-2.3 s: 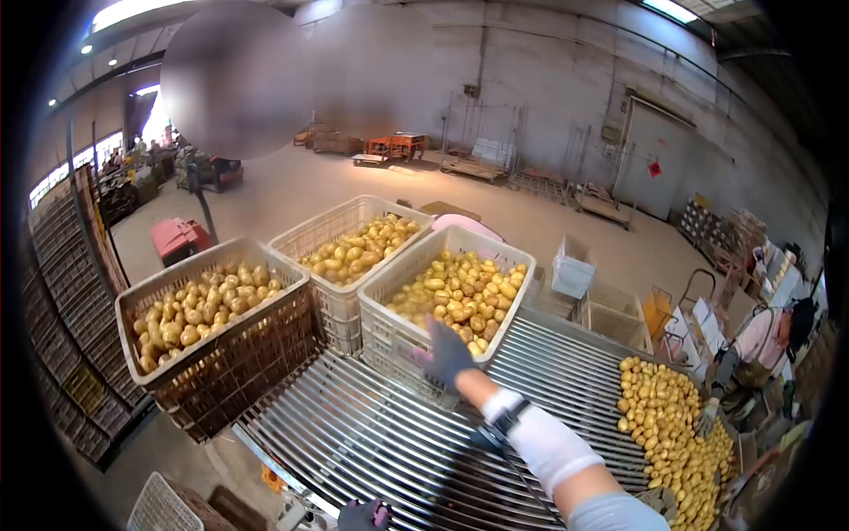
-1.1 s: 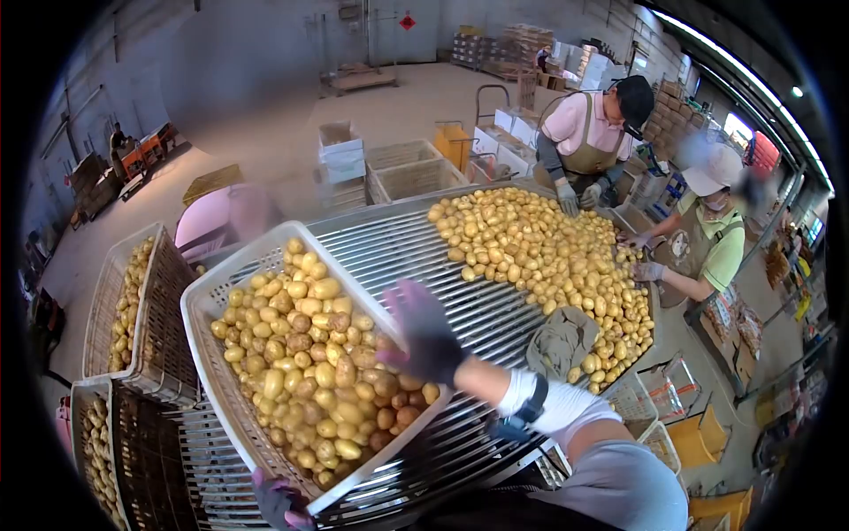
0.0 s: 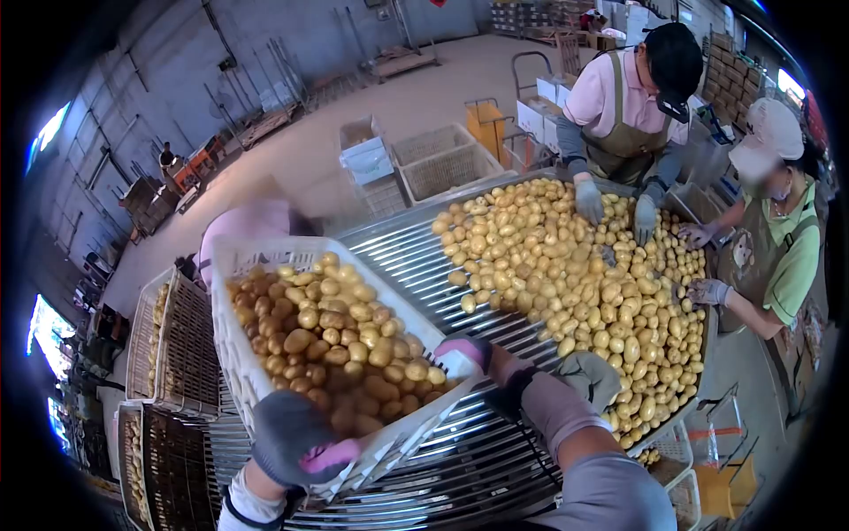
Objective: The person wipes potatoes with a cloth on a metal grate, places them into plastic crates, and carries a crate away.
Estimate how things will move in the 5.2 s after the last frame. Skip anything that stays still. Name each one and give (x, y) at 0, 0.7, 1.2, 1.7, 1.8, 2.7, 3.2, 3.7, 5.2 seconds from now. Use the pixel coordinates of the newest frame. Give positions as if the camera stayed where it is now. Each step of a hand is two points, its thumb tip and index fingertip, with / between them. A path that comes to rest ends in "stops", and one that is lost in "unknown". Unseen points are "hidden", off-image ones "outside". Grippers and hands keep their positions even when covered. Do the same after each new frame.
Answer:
white plastic crate: (338, 365) (338, 342) (344, 340) (337, 336) (352, 334) (392, 337) (377, 339) (386, 307) hidden
batch of yellow potatoes: (334, 342) (466, 317) (424, 360) stops
left hand: (366, 443)/(331, 441) (271, 446)/(261, 404) (294, 458)/(290, 442) (290, 456)/(281, 439) (301, 453)/(275, 428) (317, 418)/(301, 389) (310, 442)/(278, 421) outside/(219, 511) unknown
right hand: (444, 364)/(434, 357) (520, 391)/(529, 372) (420, 416)/(414, 382) (420, 392)/(411, 381) (449, 383)/(439, 369) (475, 435)/(474, 423) (454, 478)/(456, 465) (470, 481)/(472, 467) unknown

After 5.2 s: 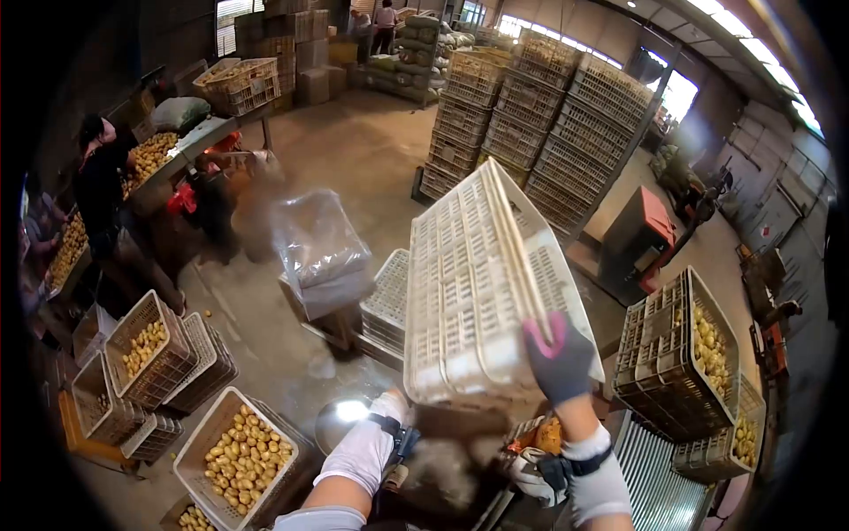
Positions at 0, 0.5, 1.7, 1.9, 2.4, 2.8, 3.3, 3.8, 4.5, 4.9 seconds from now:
white plastic crate: (484, 292) (457, 284) (474, 342) stops
left hand: (429, 354)/(445, 345) (277, 476)/(297, 475) outside outside outside unknown
right hand: (524, 324)/(541, 328) (414, 341)/(417, 331) unknown

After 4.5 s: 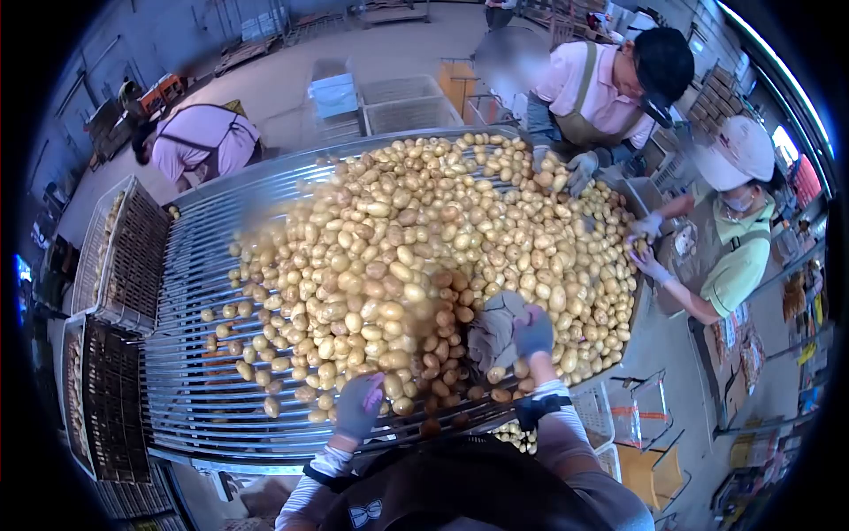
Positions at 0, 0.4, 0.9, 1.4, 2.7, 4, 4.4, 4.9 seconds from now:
grey cloth: (499, 332) (525, 327) (476, 305) (420, 360) (388, 366) (389, 279) (370, 261) (342, 301)
left hand: (383, 388)/(383, 371) (464, 351)/(449, 306) (350, 336)/(335, 296) (349, 421)/(345, 399) (299, 413)/(289, 401) (357, 276)/(329, 251) (349, 242)/(328, 224) (329, 294)/(313, 272)
right hand: (516, 313)/(524, 304) (559, 291)/(552, 275) (637, 264)/(638, 253) (510, 322)/(510, 326) (472, 313)/(471, 307) (417, 245)/(424, 216) (399, 211)/(407, 187) (329, 248)/(328, 236)

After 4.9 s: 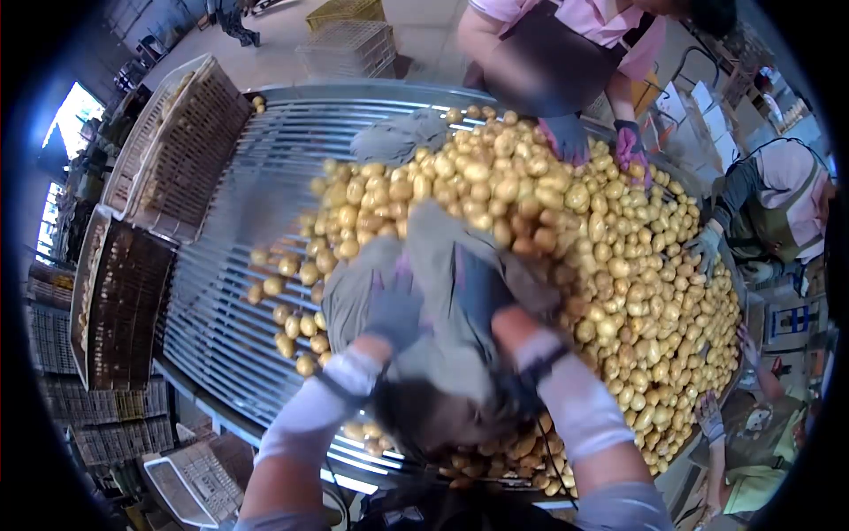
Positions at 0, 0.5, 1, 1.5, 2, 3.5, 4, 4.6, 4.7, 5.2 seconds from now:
grey cloth: (438, 325) (414, 343) (395, 333) (367, 313) (381, 331) (424, 353) (408, 326) (387, 322) (388, 336) (361, 335)
left hand: (427, 321)/(418, 279) (407, 384)/(390, 342) (400, 392)/(379, 350) (377, 362)/(357, 322) (386, 411)/(355, 378) (414, 407)/(410, 372) (406, 362)/(392, 337) (391, 371)/(381, 340) (397, 410)/(388, 377) (380, 377)/(373, 352)
right hand: (455, 267)/(457, 245) (436, 339)/(422, 311) (428, 359)/(418, 332) (410, 324)/(405, 300) (482, 340)/(492, 337) (461, 408)/(459, 378) (429, 365)/(428, 329) (417, 364)/(417, 330) (435, 411)/(426, 377) (408, 367)/(401, 339)

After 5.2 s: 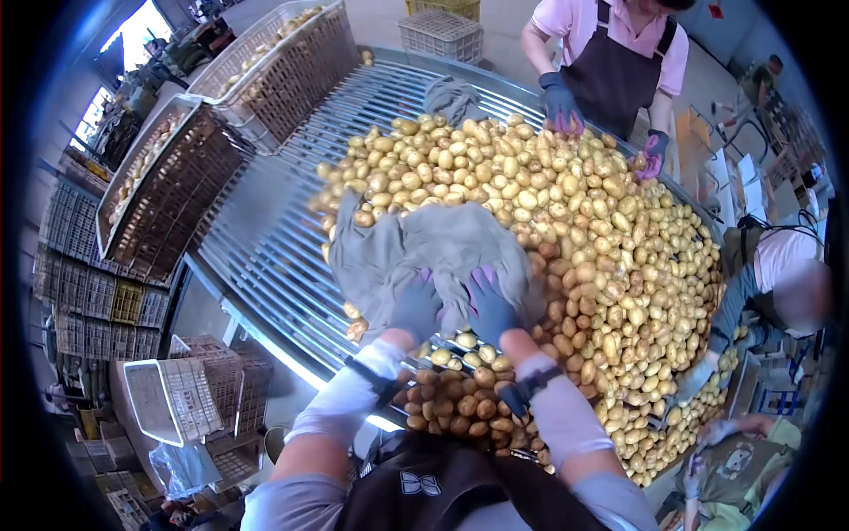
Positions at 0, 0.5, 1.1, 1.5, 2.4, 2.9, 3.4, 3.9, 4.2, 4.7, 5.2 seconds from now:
grey cloth: (435, 263) (466, 308) (497, 382) (495, 344) (483, 344) (489, 331) (528, 358) (515, 401) (534, 391) (525, 418) (575, 447)
left hand: (439, 307)/(440, 281) (371, 324)/(380, 306) (439, 424)/(450, 397) (479, 345)/(478, 306) (454, 420)/(458, 386) (453, 366)/(456, 338) (454, 360)/(449, 349) (492, 398)/(505, 360) (523, 379)/(533, 342) (473, 397)/(469, 386) (484, 401)/(480, 380)
right hand: (469, 301)/(471, 275) (607, 336)/(613, 329) (521, 442)/(535, 418) (498, 342)/(525, 308) (494, 418)/(501, 382) (515, 371)/(522, 341) (608, 395)/(611, 384) (558, 433)/(581, 412) (587, 380)/(621, 363) (574, 417)/(592, 405) (672, 443)/(671, 441)

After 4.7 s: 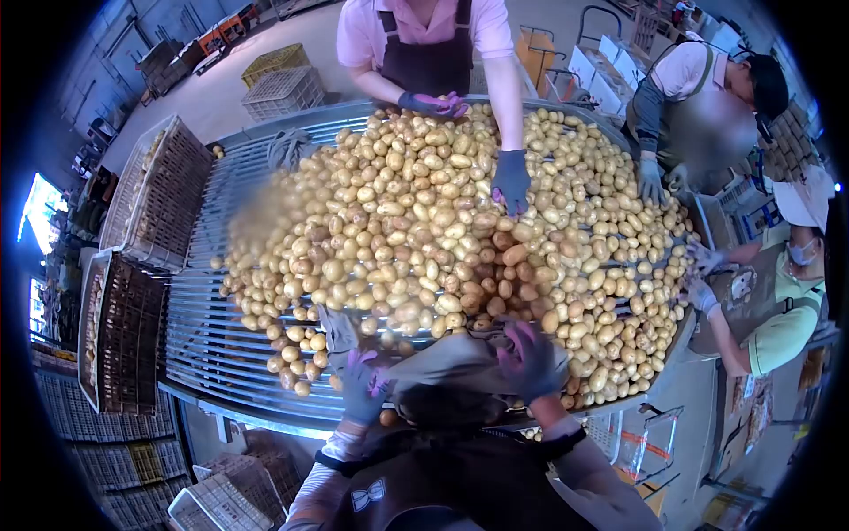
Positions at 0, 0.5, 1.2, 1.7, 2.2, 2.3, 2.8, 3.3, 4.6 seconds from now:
grey cloth: (448, 372) (475, 372) (493, 260) (475, 266) (470, 263) (473, 264) (467, 271) (471, 290) (472, 310)
left hand: (393, 375)/(383, 367) (348, 363)/(335, 347) (450, 233)/(439, 202) (454, 234)/(441, 206) (454, 233)/(444, 204) (451, 242)/(439, 214) (449, 258)/(449, 242) (437, 326)/(436, 302) (413, 307)/(402, 305)
right hand: (499, 349)/(509, 329) (619, 318)/(621, 318) (559, 196)/(574, 175) (497, 245)/(502, 230) (504, 186)/(525, 167) (497, 211)/(516, 188) (455, 229)/(447, 202) (467, 266)/(463, 246) (514, 263)/(514, 257)

